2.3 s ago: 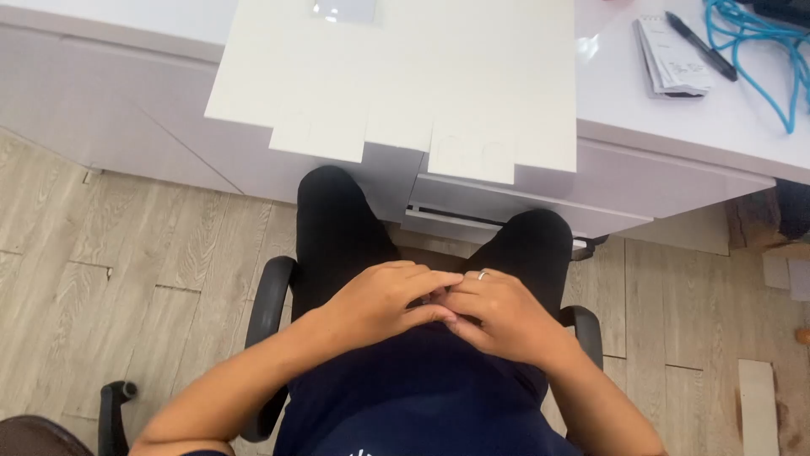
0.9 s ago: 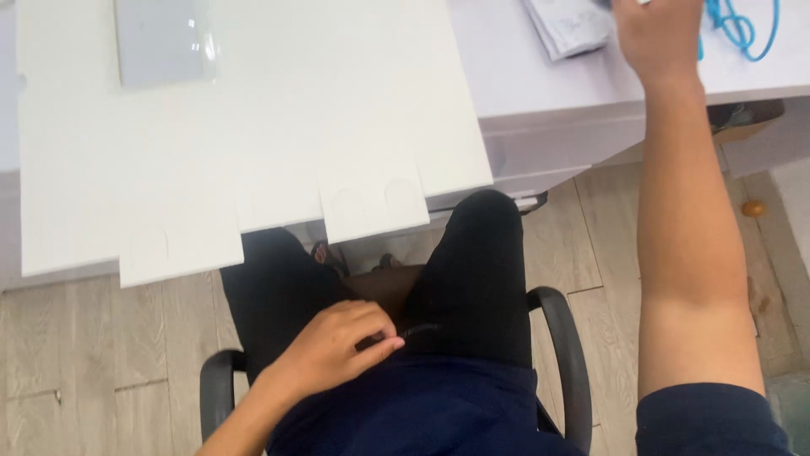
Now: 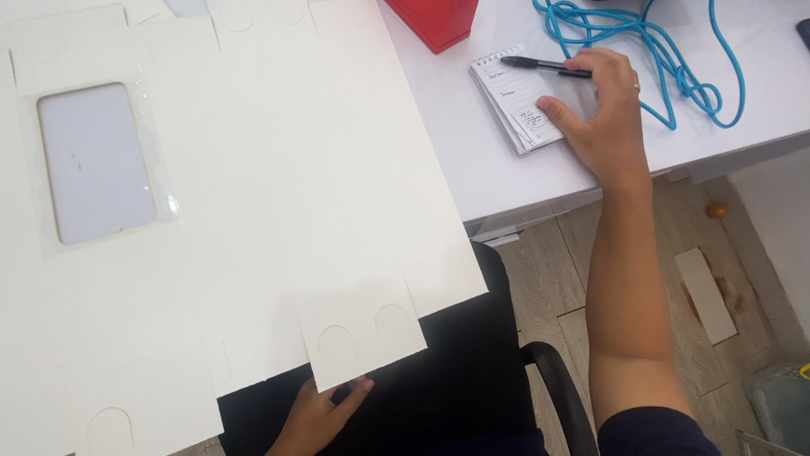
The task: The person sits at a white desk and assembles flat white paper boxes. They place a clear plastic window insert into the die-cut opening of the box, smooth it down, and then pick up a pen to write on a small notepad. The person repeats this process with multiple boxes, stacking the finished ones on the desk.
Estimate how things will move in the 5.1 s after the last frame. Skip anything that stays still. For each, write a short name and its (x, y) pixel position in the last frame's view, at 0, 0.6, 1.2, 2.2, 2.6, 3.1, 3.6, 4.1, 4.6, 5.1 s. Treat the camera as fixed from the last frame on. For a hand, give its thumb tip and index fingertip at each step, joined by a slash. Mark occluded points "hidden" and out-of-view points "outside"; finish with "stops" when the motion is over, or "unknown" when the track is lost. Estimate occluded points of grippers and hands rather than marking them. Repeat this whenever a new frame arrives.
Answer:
black pen: (552, 67) (555, 71) (624, 37) (642, 23) outside (623, 14) (632, 11) (577, 98) (594, 80) (612, 62)
small spiral notepad: (521, 99) (524, 105) (524, 105) (544, 127) (541, 131) (541, 133) (544, 132) (542, 149) (617, 136) (545, 127)
left hand: (368, 386)/(365, 387) (373, 386)/(369, 387) (373, 387)/(370, 393) (371, 397)/(365, 405) (366, 401)/(362, 407) (367, 405)/(363, 412) (368, 411)/(363, 416) (374, 419)/(369, 425) (379, 428)/(373, 434) (376, 428)/(371, 431)
right hand: (540, 100)/(564, 67) (575, 94)/(566, 59) (617, 65)/(596, 91) (579, 52)/(614, 78) outside outside (591, 28)/(603, 37) (540, 171)/(584, 152) (725, 107)/(584, 81) (556, 115)/(598, 95)

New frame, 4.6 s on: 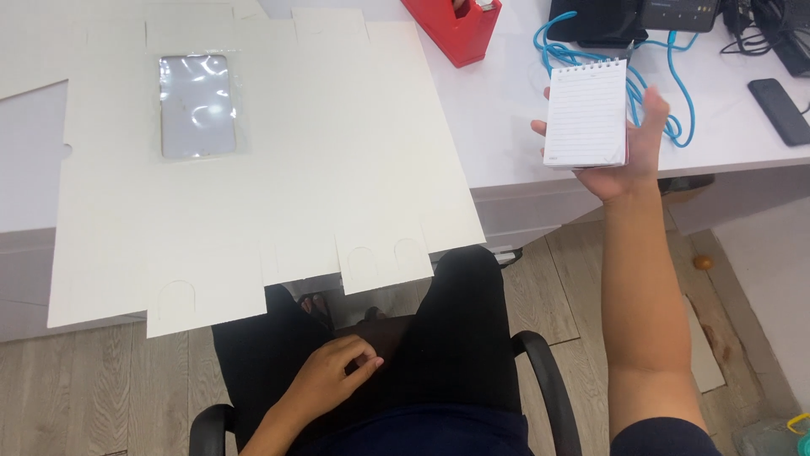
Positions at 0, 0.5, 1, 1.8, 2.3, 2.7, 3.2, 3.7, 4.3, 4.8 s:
black pen: (574, 86) (588, 76) (551, 90) (529, 130) stops
small spiral notepad: (587, 115) (537, 121) (523, 123) (524, 131) stops
strip of clear tape: hidden hidden hidden (414, 400) (299, 310) (194, 195) (265, 213) (239, 175) (234, 179) (235, 181)
left hand: (381, 363)/(375, 371) (378, 363)/(373, 368) (377, 362)/(371, 370) (397, 418)/(409, 405) (262, 325)/(279, 316) (152, 193)/(144, 218) (226, 224)/(230, 228) (202, 178)/(185, 172) stops
right hand: (656, 89)/(564, 75) (546, 110)/(577, 97) (522, 130)/(552, 120) (419, 422)/(368, 356) (322, 300)/(320, 298) (233, 190)/(245, 176) (304, 199)/(299, 205) (276, 170)/(286, 140) (266, 173)/(280, 144) (264, 174)/(273, 148)

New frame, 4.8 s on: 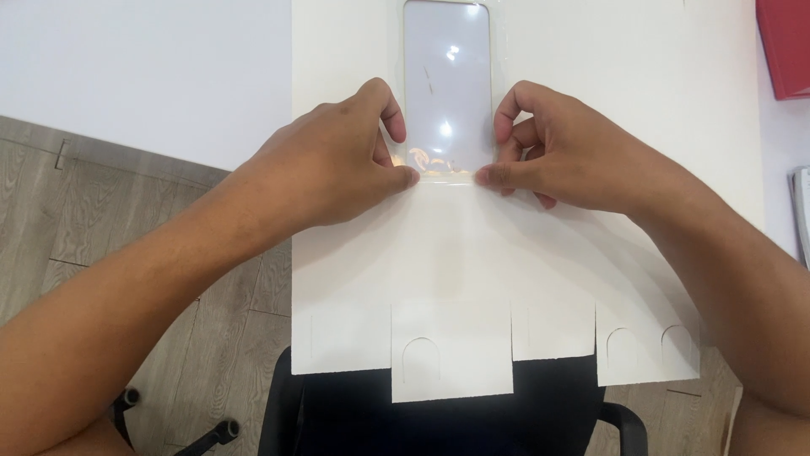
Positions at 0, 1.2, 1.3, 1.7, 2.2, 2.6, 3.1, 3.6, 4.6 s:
small spiral notepad: (802, 215) (802, 215) (802, 215) (802, 215) outside outside (808, 220) stops
left hand: (409, 173)/(391, 147) (410, 162)/(403, 168) (460, 194)/(460, 194) (789, 235)/outside (779, 257)/outside (769, 251)/outside (757, 236)/(790, 217) stops
right hand: (479, 178)/(508, 149) (730, 176)/(756, 173) outside outside outside outside outside outside outside

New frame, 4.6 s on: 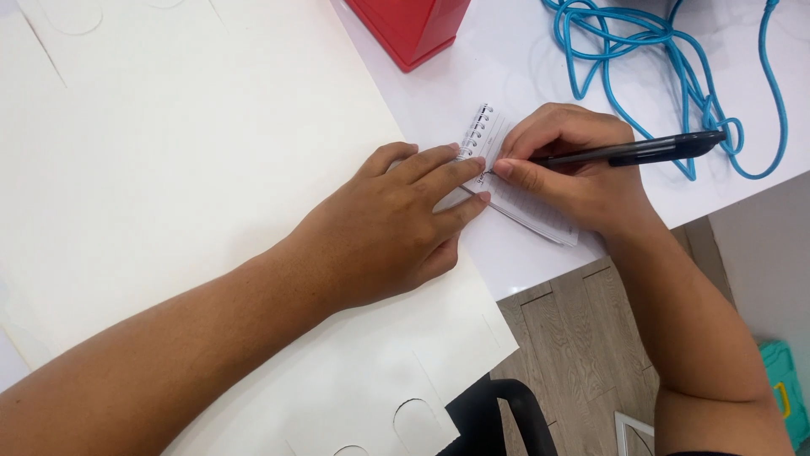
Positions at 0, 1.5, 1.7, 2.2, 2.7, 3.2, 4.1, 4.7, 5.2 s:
black pen: (607, 155) (611, 167) (606, 171) (609, 165) (627, 179) (621, 171) (667, 181) (610, 198) (611, 192)
right hand: (495, 170)/(507, 164) (509, 160)/(526, 160) (503, 165)/(519, 163) (505, 163)/(523, 160) (522, 175)/(541, 173) (523, 172)/(538, 168) (555, 166)/(572, 162) (506, 194)/(518, 189) (509, 186)/(522, 183)

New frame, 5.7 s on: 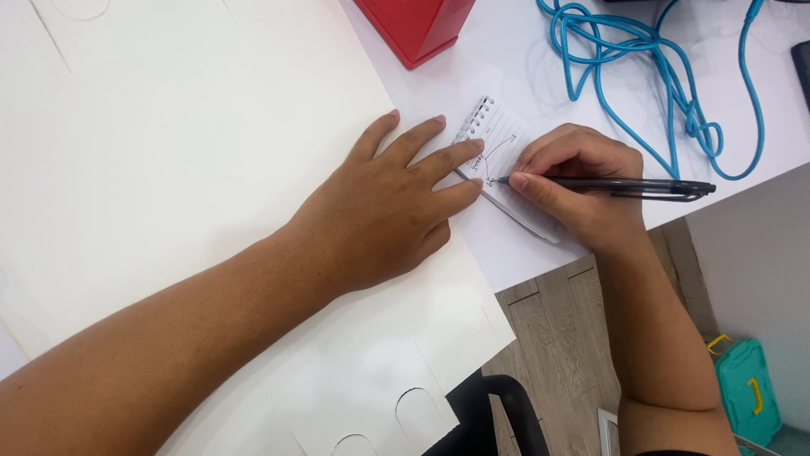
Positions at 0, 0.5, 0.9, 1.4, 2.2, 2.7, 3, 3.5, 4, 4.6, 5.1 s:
black pen: (606, 186) (607, 188) (634, 149) (623, 150) (622, 151) (627, 152) (624, 146) (634, 144) (654, 161) (608, 169) (544, 152)
small spiral notepad: (513, 170) (512, 170) (516, 169) (517, 168) (516, 168) (516, 167) (517, 169) (517, 169) (509, 154) (504, 147) (510, 107)
left hand: (446, 225)/(472, 192) (447, 225)/(470, 193) (449, 224)/(477, 187) (449, 225)/(475, 190) (449, 225)/(476, 189) (450, 223)/(475, 189) (452, 221)/(476, 191) (451, 220)/(476, 189) (458, 198)/(467, 173) (453, 192)/(462, 165) (320, 388)/(294, 379)
right hand: (509, 181)/(524, 177) (511, 173)/(528, 175) (538, 134)/(556, 133) (531, 141)/(545, 137) (532, 139)/(547, 135) (532, 135)/(549, 136) (533, 128)/(545, 127) (541, 125)/(559, 128) (558, 134)/(576, 128) (528, 143)/(538, 128) (553, 104)/(514, 102)

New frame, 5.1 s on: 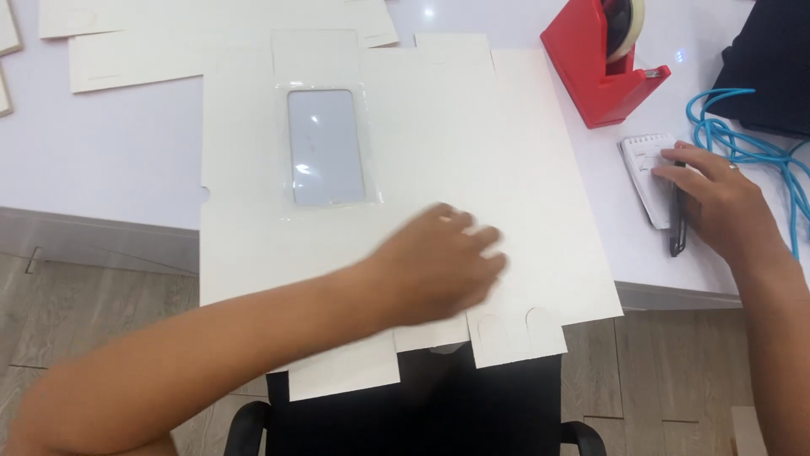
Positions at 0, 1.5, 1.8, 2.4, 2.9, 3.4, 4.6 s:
black pen: (677, 206) hidden hidden (682, 179) stops
left hand: (491, 279)/(473, 272) (261, 184)/(275, 162) (263, 182)/(276, 161) (262, 186)/(281, 163) (266, 177)/(284, 167) (258, 163)/(282, 168) (665, 93)/(662, 103)
right hand: (689, 184)/(657, 174) (396, 208)/(369, 188) (403, 195)/(379, 188) (401, 192)/(380, 188) (645, 44)/(644, 50) (686, 46)/(690, 55) (721, 190)/(722, 212)

